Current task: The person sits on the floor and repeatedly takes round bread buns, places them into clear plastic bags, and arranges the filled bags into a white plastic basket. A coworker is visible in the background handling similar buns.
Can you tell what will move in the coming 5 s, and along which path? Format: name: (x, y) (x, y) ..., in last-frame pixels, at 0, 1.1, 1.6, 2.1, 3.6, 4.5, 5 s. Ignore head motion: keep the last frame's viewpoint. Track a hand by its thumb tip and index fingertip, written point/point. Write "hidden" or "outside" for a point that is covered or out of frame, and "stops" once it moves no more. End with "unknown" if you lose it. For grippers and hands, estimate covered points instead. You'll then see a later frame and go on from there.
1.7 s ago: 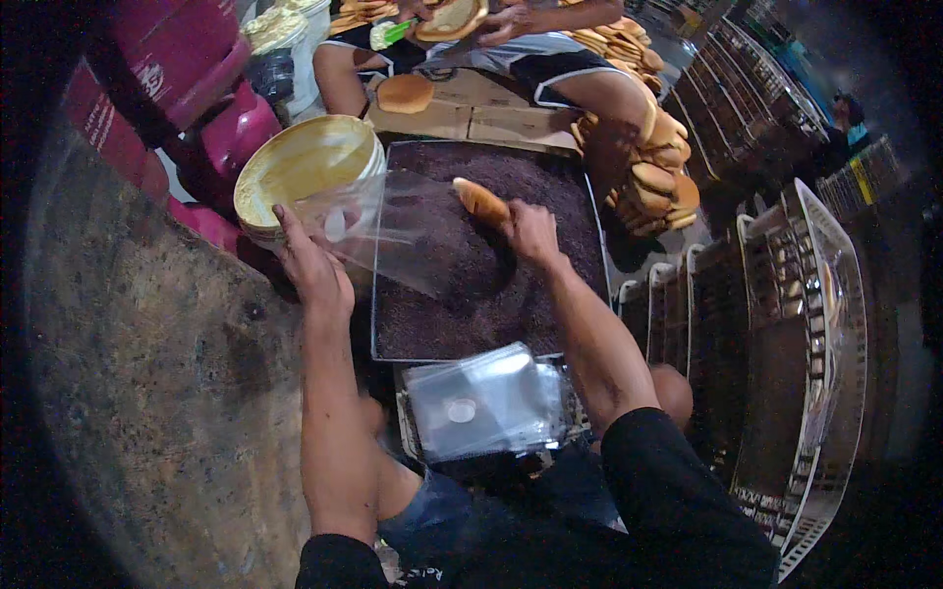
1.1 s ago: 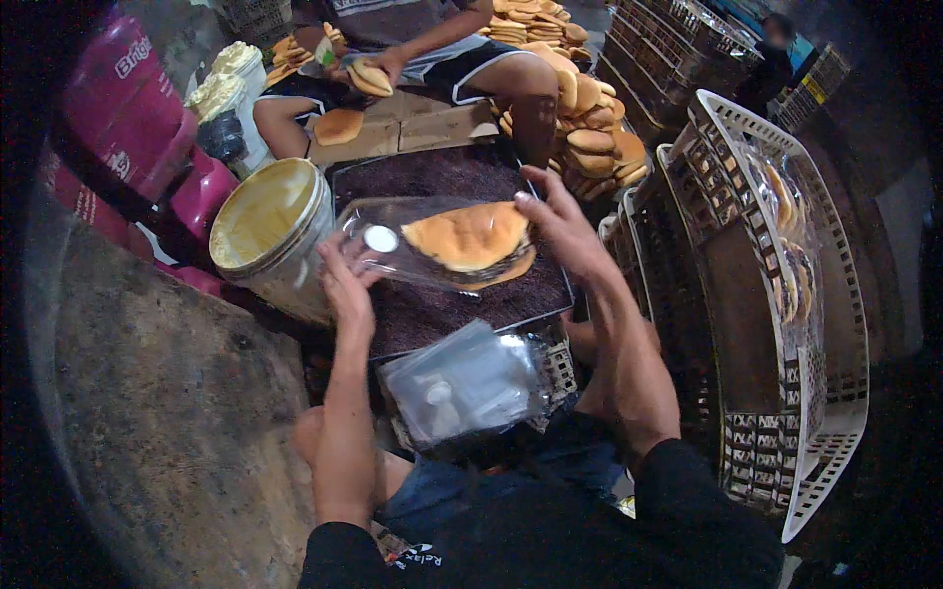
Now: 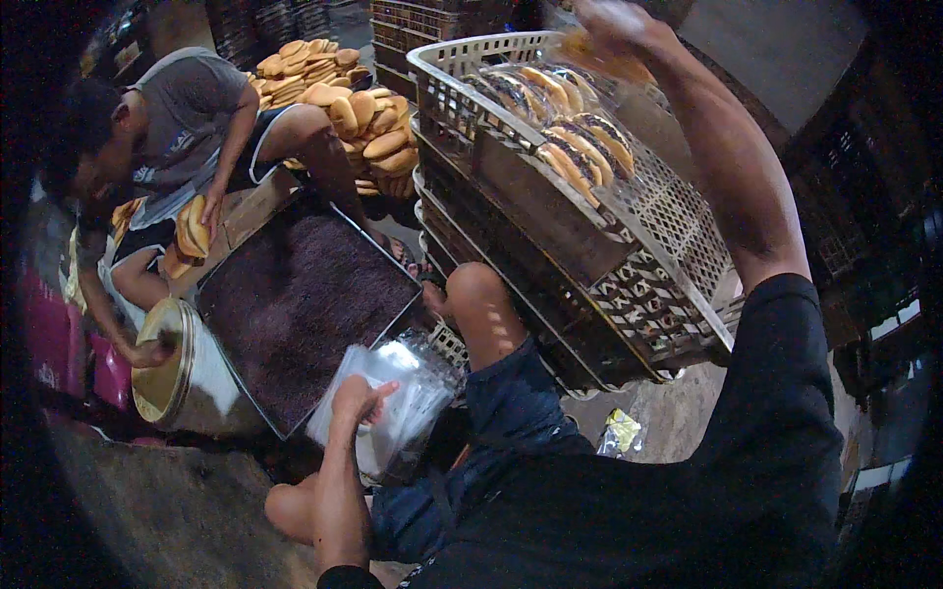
folded bun with chocolate sprinkles: hidden (168, 207) (168, 207) (168, 207) (245, 264) (240, 316) (285, 265)
clear plastic bag with sticker: (386, 401) (228, 327) (319, 317) (267, 336) (249, 344) (256, 321) (283, 254)
left hand: (394, 386)/(377, 406) (205, 359)/(229, 335) (267, 333)/(279, 336) (202, 371)/(220, 361) (183, 394)/(206, 381) (245, 342)/(260, 324) (273, 339)/(288, 355)
right hand: (567, 12)/(565, 13) (241, 295)/(244, 298) (340, 295)/(345, 304) (335, 320)/(336, 305) (281, 250)/(290, 234) (289, 313)/(283, 281) (305, 263)/(305, 200)

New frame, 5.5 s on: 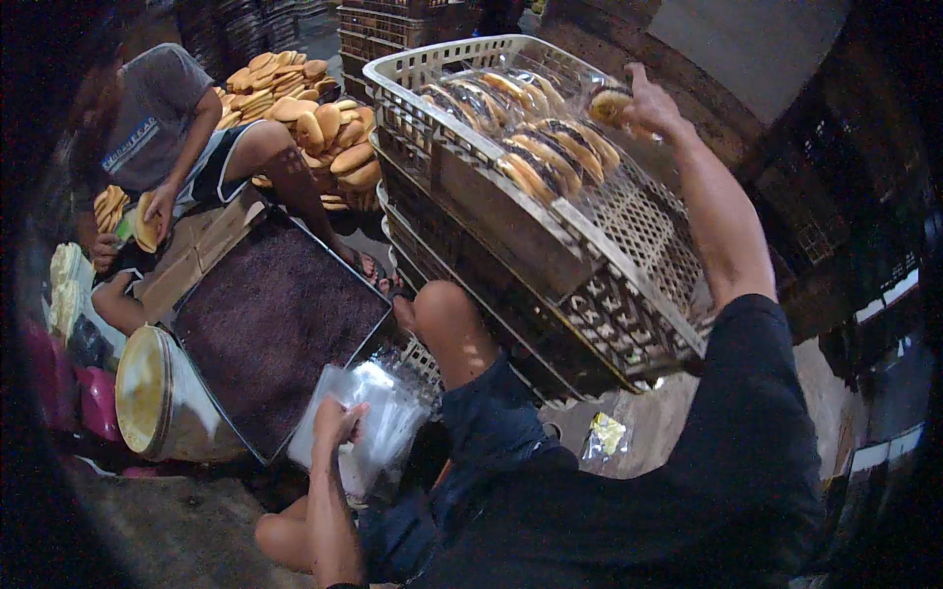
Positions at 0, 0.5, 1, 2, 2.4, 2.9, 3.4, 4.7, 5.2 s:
folded bun with chocolate sprinkles: (610, 106) (595, 124) stops
clear plastic bag with sticker: (607, 103) (604, 126) stops
folded bun with chocolate sprinkles: (147, 221) (147, 221) (147, 221) (147, 221) (147, 221) (210, 286) (209, 314) (259, 130) hidden
clear plastic bag with sticker: (358, 420) (327, 396) (214, 362) (276, 352) (201, 387) (216, 380) (221, 373) (263, 117) hidden
left hand: (365, 406)/(355, 430) (329, 383)/(326, 407) (217, 385)/(243, 379) (212, 355)/(231, 358) (164, 412)/(190, 400) (172, 421)/(194, 404) (176, 425)/(193, 408) (247, 372)/(255, 384) (361, 420)/(347, 434)
right hand: (619, 114)/(627, 70) (529, 41)/(535, 23) (234, 349)/(236, 345) (320, 315)/(326, 325) (267, 327)/(266, 302) (236, 312)/(234, 307) (257, 277)/(266, 259) (314, 152)/(308, 107) (535, 43)/(541, 8)

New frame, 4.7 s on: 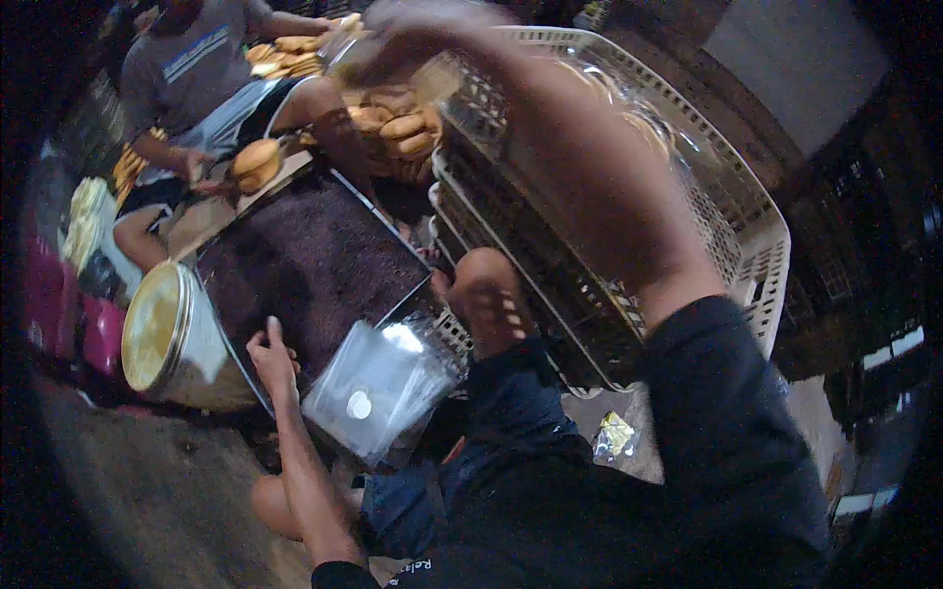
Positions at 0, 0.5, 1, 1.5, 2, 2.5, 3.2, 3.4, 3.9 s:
clear plastic bag with sticker: hidden (385, 387) (265, 306) (335, 264) (326, 245) (242, 297) (204, 432) (213, 417) (236, 338)
left hand: (282, 309)/(286, 324) (390, 379)/(371, 391) (286, 316)/(295, 338) (282, 293)/(317, 298) (275, 276)/(298, 270) (192, 337)/(212, 338) (182, 393)/(195, 392) (185, 381)/(199, 380) (200, 338)/(213, 326)
right hand: (406, 98)/(405, 54) (632, 43)/(641, 12) (268, 306)/(269, 290) (372, 267)/(366, 275) (377, 245)/(370, 255) (319, 202)/(322, 200) (342, 184)/(343, 183) (339, 204)/(345, 198) (350, 224)/(361, 208)

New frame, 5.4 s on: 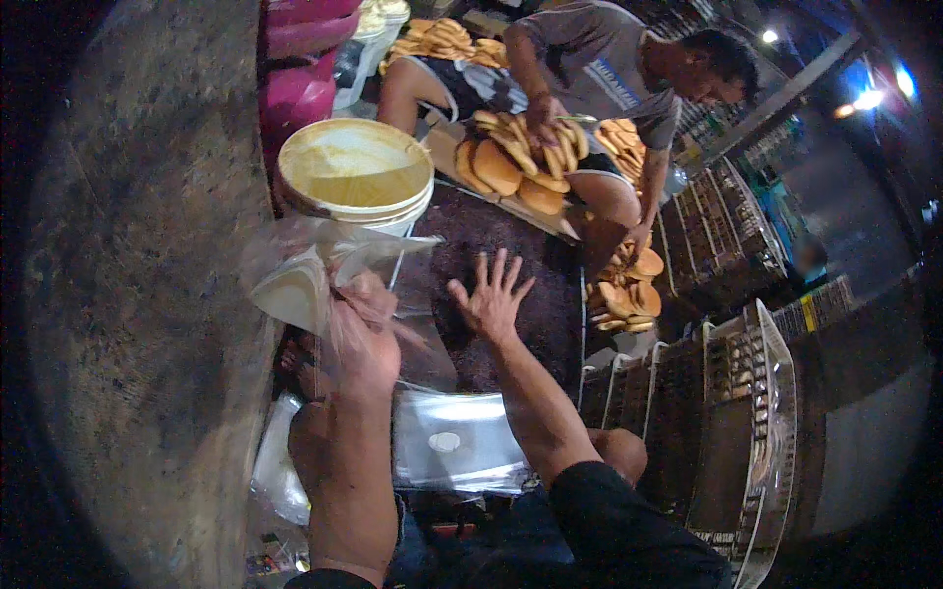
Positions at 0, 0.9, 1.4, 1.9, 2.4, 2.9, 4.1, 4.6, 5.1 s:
clear plastic bag with sticker: (336, 287) (414, 239) (416, 253) (354, 269) (423, 257) (455, 264) (413, 273) (434, 262) (478, 299)
left hand: (323, 268)/(341, 282) (383, 248)/(399, 264) (365, 256)/(384, 267) (344, 261)/(368, 269) (369, 247)/(390, 267) (355, 245)/(381, 262) (285, 247)/(330, 269) (297, 245)/(336, 274) (365, 254)/(391, 276)
right hand: (452, 286)/(482, 256) (515, 339)/(544, 304) (542, 351)/(558, 350) (551, 287)/(562, 282) (547, 283)/(539, 274) (494, 360)/(495, 368) (414, 360)/(393, 334) (479, 292)/(497, 259) (521, 378)/(529, 377)

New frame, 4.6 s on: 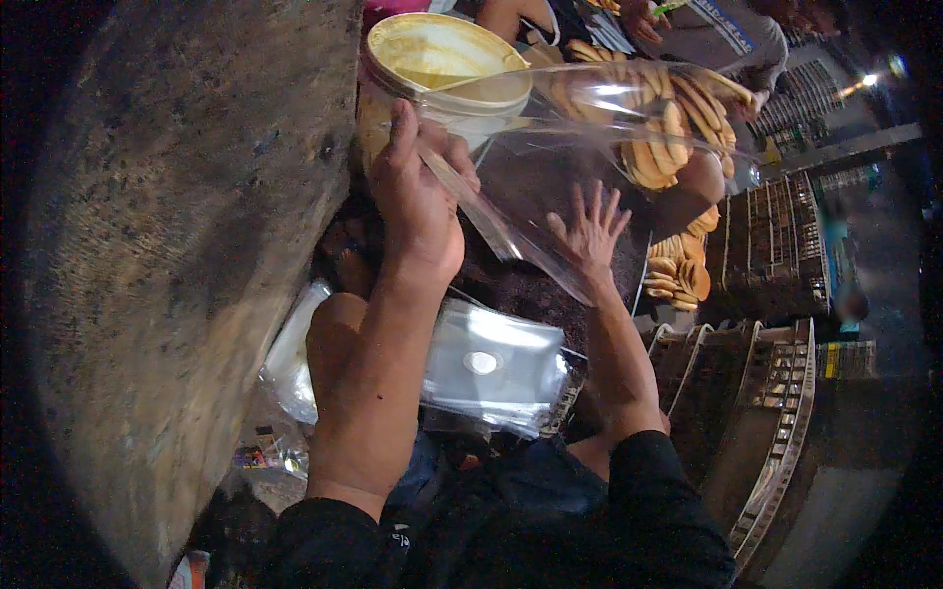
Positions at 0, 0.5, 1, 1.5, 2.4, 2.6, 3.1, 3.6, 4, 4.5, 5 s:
clear plastic bag with sticker: (553, 155) (574, 207) (491, 322) (488, 359) (516, 379) stops
large crumpled plastic bag: (292, 361) (292, 361) (292, 361) (292, 361) (292, 361) (292, 361) (310, 350) (289, 384) (276, 415) (317, 423) (260, 380)
clear plastic bag with sticker: hidden hidden hidden hidden hidden hidden hidden (286, 408) (261, 458) (352, 437) (586, 225)
left hand: (394, 106)/(431, 146) (468, 133)/(487, 166) (450, 321)/(453, 312) (444, 408)/(483, 340) (525, 439)/(528, 391) (329, 413)/(322, 404) (275, 380)/(269, 381) (226, 413)/(241, 398) (171, 456)/(195, 418) (170, 439)/(182, 439) (158, 446)/(168, 460)
right hand: (552, 217)/(577, 189) (568, 316)/(574, 319) (624, 248)/(623, 246) (626, 284)/(630, 270) (656, 298)/(652, 295) (684, 322)/(683, 323) (655, 347)/(655, 339) (654, 337)/(647, 329) (425, 423)/(405, 391) (431, 384)/(430, 372) (634, 274)/(621, 272)

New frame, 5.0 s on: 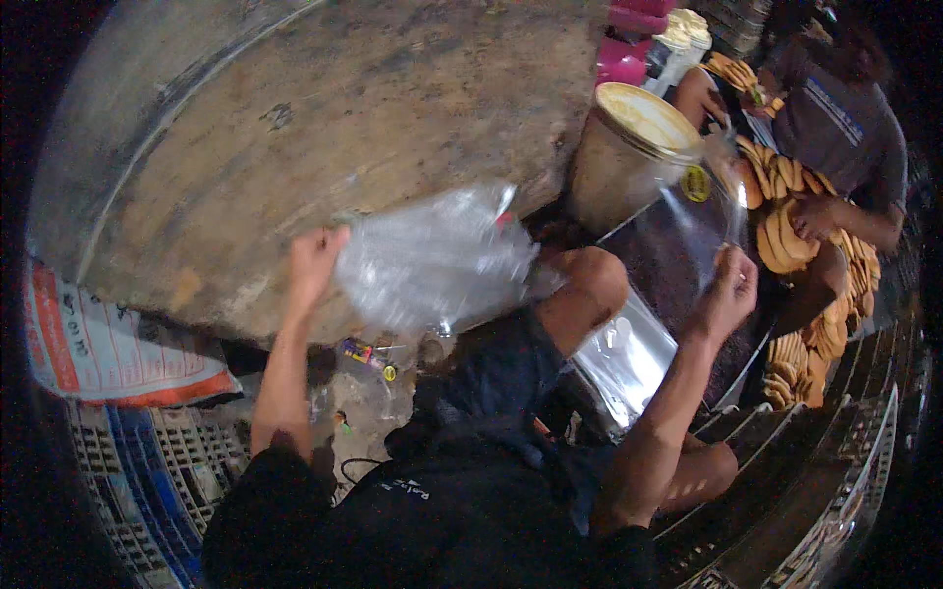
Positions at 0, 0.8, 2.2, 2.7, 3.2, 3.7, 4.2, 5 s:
clear plastic bag with sticker: (700, 206) (703, 267) (697, 262) (686, 207) (687, 217) (709, 257) (711, 215) (727, 297)
folded bun with chocolate sprinkles: (733, 277) (733, 277) (733, 277) (716, 257) (729, 280) (728, 301) (719, 218) (725, 299)
left hand: (334, 237)/(328, 255) (676, 290)/(673, 289) (691, 221)/(684, 234) (664, 153)/(670, 171) (659, 166)/(664, 186) (672, 196)/(674, 208) (677, 194)/(702, 221) (665, 246)/(658, 291)
right hand: (730, 251)/(723, 252) (754, 315)/(739, 319) (720, 301)/(717, 308) (717, 268)/(731, 252) (721, 305)/(741, 305) (767, 318)/(777, 320) (708, 270)/(731, 267) (771, 277)/(775, 249)

